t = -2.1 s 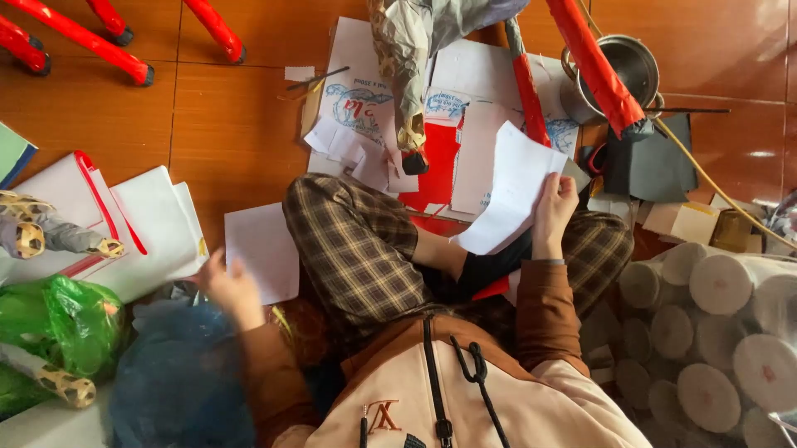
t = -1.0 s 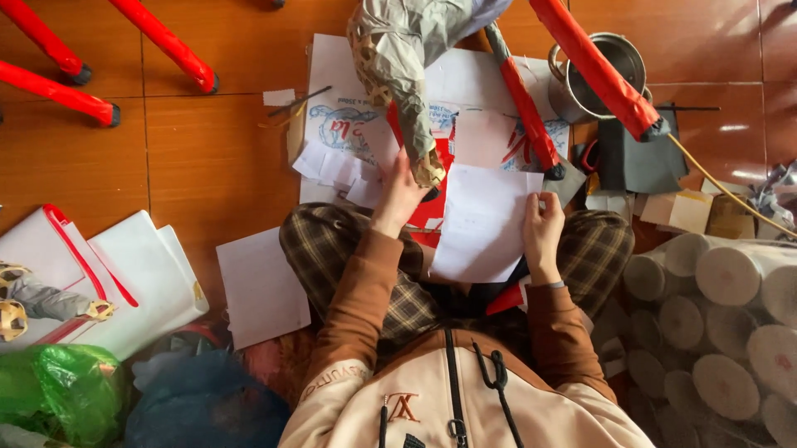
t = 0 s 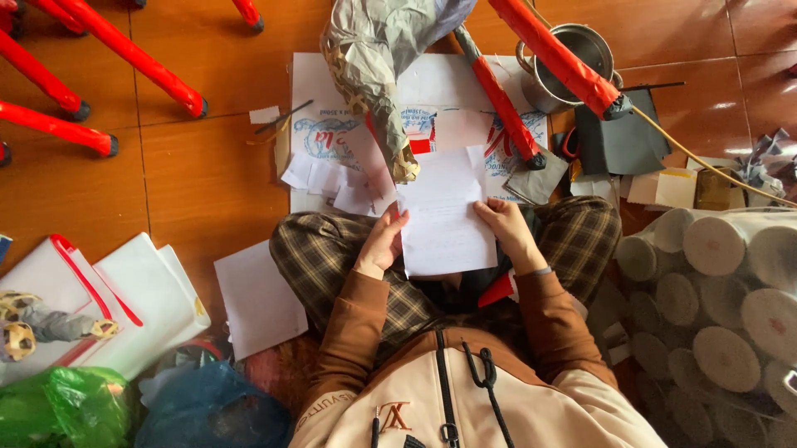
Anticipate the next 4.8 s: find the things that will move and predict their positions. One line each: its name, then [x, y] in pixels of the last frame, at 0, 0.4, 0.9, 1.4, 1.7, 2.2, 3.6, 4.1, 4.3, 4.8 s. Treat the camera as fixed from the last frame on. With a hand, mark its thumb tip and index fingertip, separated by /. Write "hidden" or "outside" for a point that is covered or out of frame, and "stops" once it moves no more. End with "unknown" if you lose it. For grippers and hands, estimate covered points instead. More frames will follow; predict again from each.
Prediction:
paper-covered bamboo horse frame: [405, 27] [405, 27] [399, 12] [404, 7] [394, 12] [392, 26] [384, 37] [385, 34] [388, 35] [395, 37]
white paper sheet: [443, 214] [408, 188] [398, 166] [408, 151] [414, 162] [423, 172] [404, 179] [404, 188] [406, 188] [394, 163]
left hand: [407, 209]/[405, 198] [385, 165]/[383, 164] [394, 168]/[389, 143] [392, 153]/[384, 143] [395, 124]/[381, 113] [401, 144]/[397, 141] [407, 149]/[402, 137] [398, 154]/[391, 133] [411, 164]/[401, 145] [396, 152]/[406, 152]
right hand: [473, 202]/[473, 210] [437, 221]/[419, 165] [398, 149]/[408, 149] [381, 113]/[400, 87] [374, 123]/[393, 92] [433, 135]/[441, 105] [397, 146]/[392, 126] [357, 134]/[367, 87] [348, 129]/[345, 82] [401, 172]/[402, 134]

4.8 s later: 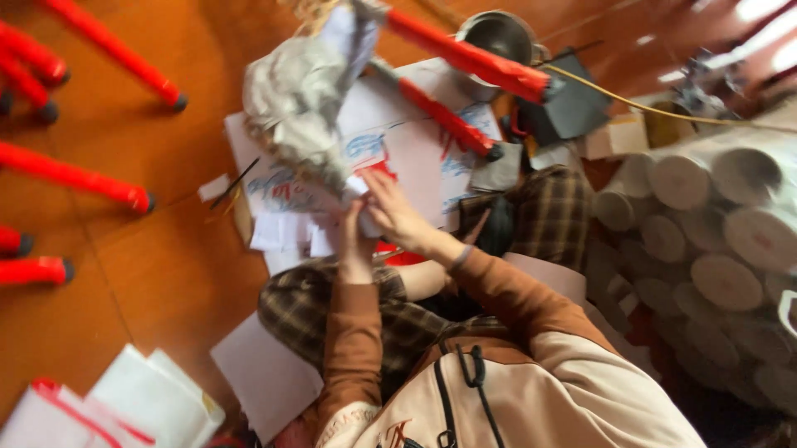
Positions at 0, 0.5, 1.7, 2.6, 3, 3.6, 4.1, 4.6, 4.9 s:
paper-covered bamboo horse frame: [321, 81] [326, 87] [317, 76] [330, 67] [331, 73] [321, 65] [323, 72] stops
black paper sheet: [560, 102] [560, 102] [554, 104] [550, 126] [426, 181] [422, 183] [418, 209] [388, 239] [371, 240]
left hand: [360, 191]/[369, 187] [354, 201]/[357, 201] [335, 188]/[352, 196] [350, 171]/[365, 180] [354, 183]/[359, 186] [316, 191]/[326, 175] [374, 250]/[385, 249] [343, 237]/[356, 230] [341, 229]/[356, 220]
right hand: [370, 208]/[359, 172] [598, 337]/[543, 322] [549, 127]/[555, 139] [525, 162]/[525, 155] [429, 231]/[420, 203] [441, 176]/[455, 156] [441, 192]/[439, 176] [400, 210]/[402, 196] [405, 257]/[380, 228]

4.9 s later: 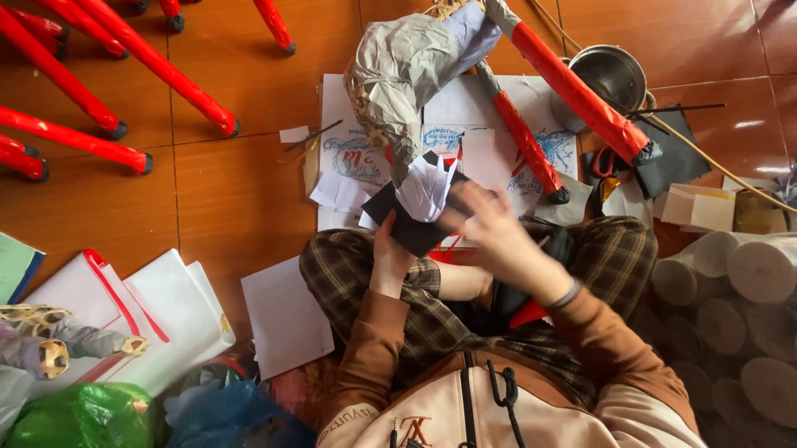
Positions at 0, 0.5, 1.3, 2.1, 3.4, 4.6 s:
white paper sheet: [425, 188] [418, 168] hidden hidden hidden hidden
black paper sheet: [420, 224] [414, 203] [433, 203] [453, 205] [433, 205] [428, 201]
left hand: [394, 205]/[410, 202] [421, 208]/[418, 191] [419, 177]/[419, 170] [436, 184]/[431, 179] [411, 171]/[408, 178] [435, 178]/[413, 173]
right hand: [448, 248]/[438, 211] [420, 192]/[430, 190] [415, 168]/[426, 150] [478, 223]/[470, 208] [403, 167]/[427, 153] [392, 157]/[421, 149]

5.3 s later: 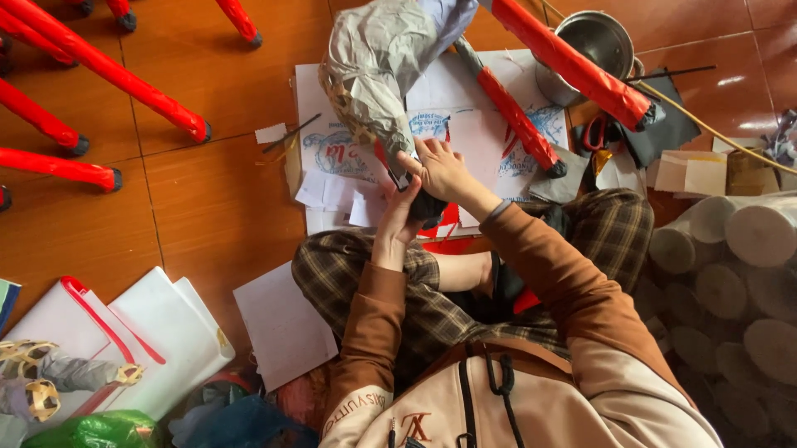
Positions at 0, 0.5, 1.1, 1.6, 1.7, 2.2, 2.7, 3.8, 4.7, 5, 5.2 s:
paper-covered bamboo horse frame: [405, 40] [410, 46] [403, 59] [412, 54] [410, 52] [408, 52] [409, 46] [409, 41] [403, 40] stops
black paper sheet: [426, 205] [427, 208] [403, 198] [403, 197] [403, 195] [401, 195] [404, 196] [386, 194] [392, 196] stops
long red paper strip with white back: hidden hidden [596, 301] [591, 318] [626, 314] [671, 282] [563, 272] [599, 187] [570, 105] [572, 97] [577, 100]
left hand: [419, 168]/[425, 166] [432, 169]/[416, 161] [412, 174]/[410, 178] [409, 174]/[410, 180] [410, 174]/[410, 181] [409, 180]/[405, 175] [409, 174]/[410, 177] [395, 176]/[398, 182] [396, 180]/[396, 178] [400, 180]/[405, 180] [403, 177]/[407, 179]
right hand: [399, 156]/[410, 144] [375, 157]/[384, 101] [547, 196]/[547, 163] [562, 296]/[558, 275] [591, 307]/[577, 280] outside [543, 238]/[541, 235] [585, 102]/[586, 103] [581, 41]/[577, 46] [545, 51]/[550, 65] [547, 63]/[544, 75]

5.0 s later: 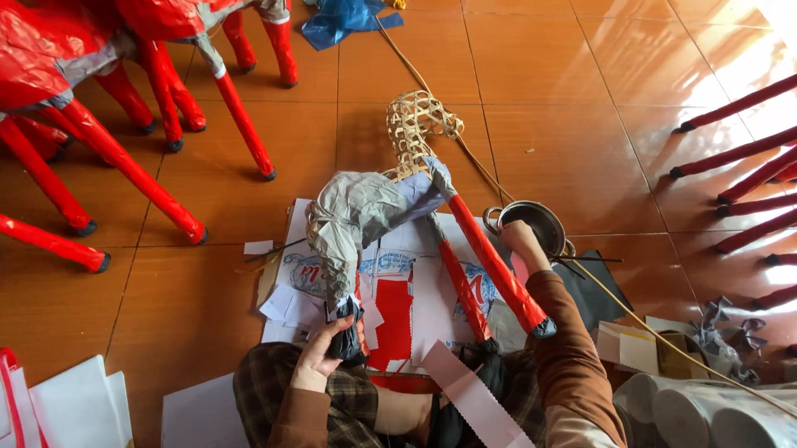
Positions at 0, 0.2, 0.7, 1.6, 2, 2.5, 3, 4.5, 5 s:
black paper sheet: [345, 333] [347, 333] [369, 334] [365, 360] [365, 360] [365, 360] [365, 360] hidden [374, 356]
long red paper strip with white back: [519, 268] [522, 272] [509, 330] [415, 342] [438, 346] [448, 339] [446, 343] [428, 341] [437, 357]
left hand: [352, 320]/[358, 319] [354, 318]/[359, 319] [379, 318]/[378, 317] [294, 322]/[337, 315] [355, 329]/[349, 317] [339, 323]/[343, 320] [349, 318]/[353, 327] [371, 324]/[361, 307] [329, 309]/[369, 316]
right hand: [497, 228]/[502, 238] [498, 238]/[496, 246] [468, 317]/[451, 294] [343, 356]/[333, 327] [400, 337]/[388, 327] [403, 323]/[407, 314] [398, 322]/[405, 313] [342, 340]/[362, 302] [327, 312]/[367, 281]

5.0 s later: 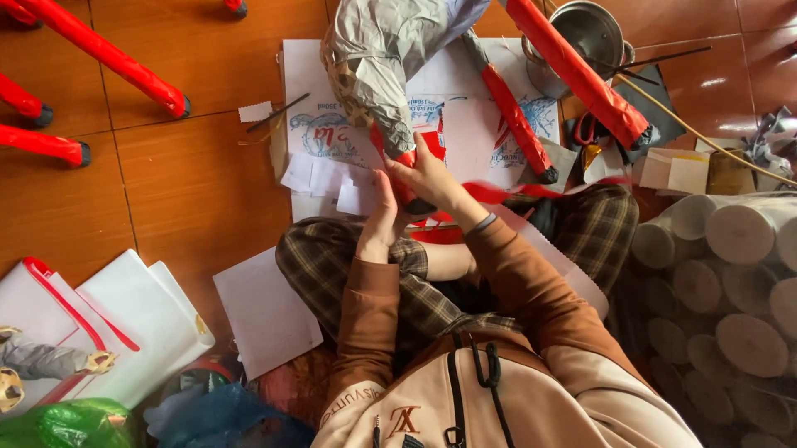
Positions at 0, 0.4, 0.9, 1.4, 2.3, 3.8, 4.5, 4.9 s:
long red paper strip with white back: [498, 194] [493, 190] [392, 197] [382, 199] [390, 188] [360, 196] [321, 194] [337, 111]
left hand: [370, 159]/[410, 165] [416, 214]/[411, 193] [354, 224]/[351, 213] [411, 191]/[398, 172] [403, 184]/[405, 171] [393, 184]/[372, 171] [297, 162]/[299, 173] [389, 119]/[395, 96]
right hand: [368, 162]/[402, 124] [393, 166]/[398, 168] [393, 151]/[415, 146] [387, 154]/[411, 141] [395, 159]/[416, 130] [392, 154]/[392, 160] [392, 155]/[399, 152] [394, 195]/[397, 154]

